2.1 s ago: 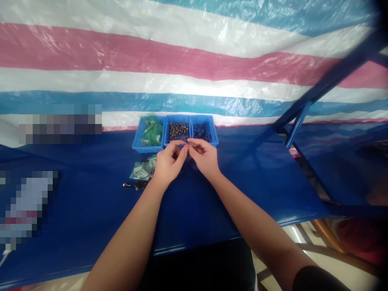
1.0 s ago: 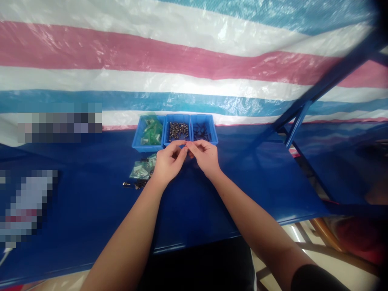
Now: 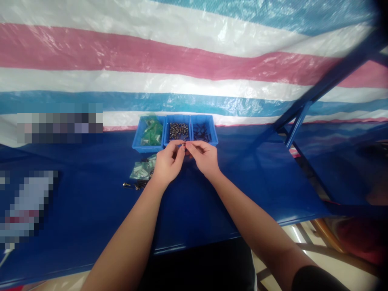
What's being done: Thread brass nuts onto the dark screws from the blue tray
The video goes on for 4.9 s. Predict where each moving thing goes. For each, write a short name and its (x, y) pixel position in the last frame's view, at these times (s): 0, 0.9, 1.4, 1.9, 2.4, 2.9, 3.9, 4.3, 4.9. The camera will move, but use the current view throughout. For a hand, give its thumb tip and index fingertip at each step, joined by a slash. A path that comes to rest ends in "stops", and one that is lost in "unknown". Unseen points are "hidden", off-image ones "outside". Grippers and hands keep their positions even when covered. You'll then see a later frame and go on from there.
dark screw: (185, 145) (185, 144) (185, 144) (187, 145) (186, 143) (188, 162) (185, 167) stops
left hand: (183, 149)/(184, 144) (182, 148)/(183, 144) (183, 150)/(184, 145) (182, 148)/(184, 146) (173, 144)/(176, 142) (171, 143)/(174, 141) stops
right hand: (186, 145)/(186, 144) (186, 146)/(184, 143) (186, 145)/(187, 145) (191, 142)/(191, 143) (186, 147)/(185, 139) (180, 165)/(178, 163) (184, 170)/(177, 168) stops

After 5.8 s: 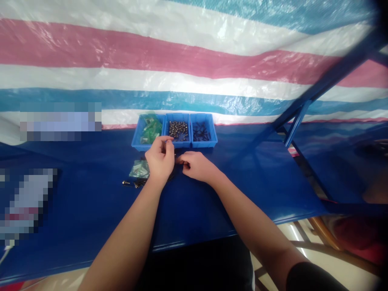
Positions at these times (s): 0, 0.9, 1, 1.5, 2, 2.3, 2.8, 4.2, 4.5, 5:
dark screw: (186, 165) (185, 144) stops
left hand: (169, 142)/(172, 141) (182, 148)/(182, 146) (181, 147)/(182, 145) stops
right hand: (188, 167)/(176, 166) (187, 146)/(187, 142) stops

